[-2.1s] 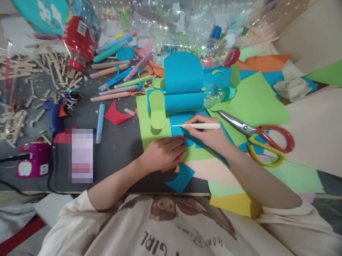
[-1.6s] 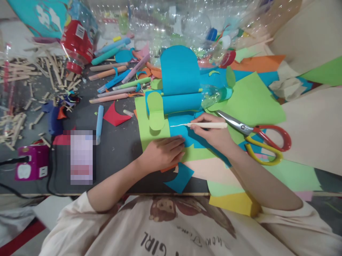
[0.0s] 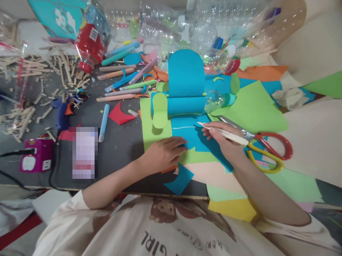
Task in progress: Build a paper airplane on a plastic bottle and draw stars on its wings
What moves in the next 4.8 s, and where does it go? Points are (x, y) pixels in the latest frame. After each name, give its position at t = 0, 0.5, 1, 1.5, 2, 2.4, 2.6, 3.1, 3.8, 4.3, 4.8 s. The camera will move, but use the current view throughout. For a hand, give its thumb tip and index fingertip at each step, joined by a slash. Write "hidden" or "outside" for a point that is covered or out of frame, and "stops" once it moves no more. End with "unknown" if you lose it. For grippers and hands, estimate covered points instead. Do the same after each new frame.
white marker pen: (223, 133) (223, 134) (220, 135) (223, 136) (220, 136) (214, 144) (210, 147) (202, 156) (212, 137) (206, 142) (203, 146)
left hand: (181, 153)/(185, 151) (180, 151)/(185, 148) (177, 150)/(185, 149) (173, 151)/(182, 148) (170, 150)/(178, 151) stops
right hand: (208, 130)/(202, 128) (208, 130)/(205, 125) (202, 130)/(203, 131) (205, 130)/(205, 132) (203, 131)/(203, 134) (198, 138)/(199, 143) (194, 142)/(198, 149) (188, 151)/(190, 158) (194, 132)/(198, 142) (189, 141)/(186, 143) (189, 145)/(188, 151)

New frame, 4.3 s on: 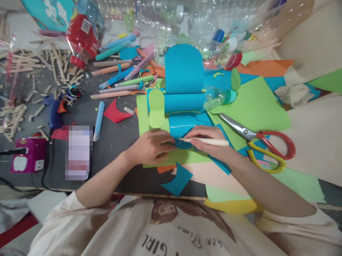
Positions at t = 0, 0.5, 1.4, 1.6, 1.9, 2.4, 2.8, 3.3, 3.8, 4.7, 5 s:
white marker pen: (205, 142) (202, 146) (201, 145) (201, 142) (202, 135) (203, 128) (208, 130) (210, 129) (211, 128) (204, 126) (204, 127)
left hand: (170, 149)/(175, 151) (167, 149)/(175, 151) (167, 149)/(174, 152) (167, 148)/(174, 152) (167, 148)/(174, 152) (166, 149)/(175, 151) (169, 148)/(175, 151) (173, 142)/(177, 138) (172, 138)/(173, 121) (172, 138)/(173, 116) (172, 140)/(172, 116)
right hand: (187, 140)/(184, 142) (187, 144)/(187, 150) (186, 144)/(186, 150) (186, 140)/(186, 145) (187, 133)/(186, 136) (189, 124)/(188, 124) (194, 124)/(193, 126) (196, 123)/(192, 125) (196, 123)/(193, 123) (189, 126)/(186, 121) (189, 126)/(187, 123)

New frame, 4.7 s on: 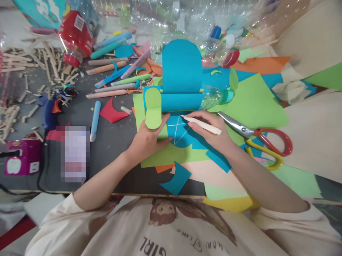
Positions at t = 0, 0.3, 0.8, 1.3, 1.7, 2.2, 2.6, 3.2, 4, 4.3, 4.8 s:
white marker pen: (202, 124) (202, 125) (206, 129) (210, 132) (213, 134) (213, 136) (222, 125) (215, 127) (192, 132) (193, 132) (200, 135)
right hand: (187, 124)/(185, 120) (187, 124)/(185, 122) (190, 126)/(189, 130) (194, 130)/(200, 137) (198, 133)/(202, 140) (199, 137)/(206, 143) (207, 119)/(200, 124) (203, 118)/(193, 123) (178, 132)/(172, 130) (179, 132)/(173, 131) (184, 136)/(179, 136)

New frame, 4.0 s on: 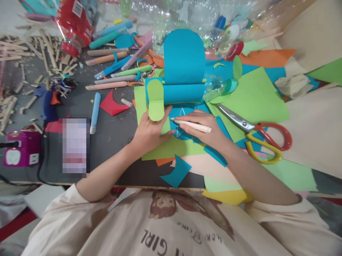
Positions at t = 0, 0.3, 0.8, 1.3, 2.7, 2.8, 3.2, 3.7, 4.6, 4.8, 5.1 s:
white marker pen: (193, 125) (193, 125) (201, 129) (211, 130) (207, 114) (206, 114) (205, 116) (205, 119) (206, 117) (206, 119) (208, 115)
right hand: (179, 125)/(173, 123) (179, 125)/(173, 125) (184, 129)/(179, 130) (196, 132)/(192, 136) (195, 111)/(192, 112) (194, 112)/(192, 112) (192, 115)/(190, 115) (190, 118)/(189, 120) (193, 116)/(191, 118) (192, 117)/(190, 120) (196, 111)/(192, 114)

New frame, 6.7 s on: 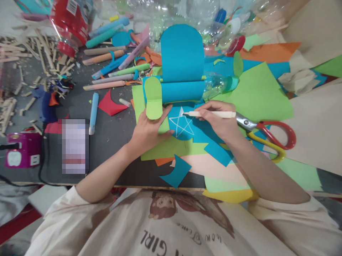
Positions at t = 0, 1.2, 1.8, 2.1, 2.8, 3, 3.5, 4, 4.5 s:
white marker pen: (211, 114) (210, 115) (215, 114) (212, 116) (209, 116) (209, 117) (206, 118) (196, 117) (198, 118)
right hand: (197, 111)/(194, 115) (197, 113)/(194, 117) (203, 111)/(200, 113) (199, 112)/(197, 115) (196, 112)/(194, 115) (196, 115)/(195, 117) (191, 118)/(192, 118) (185, 116)/(185, 117) (186, 116)/(185, 118)

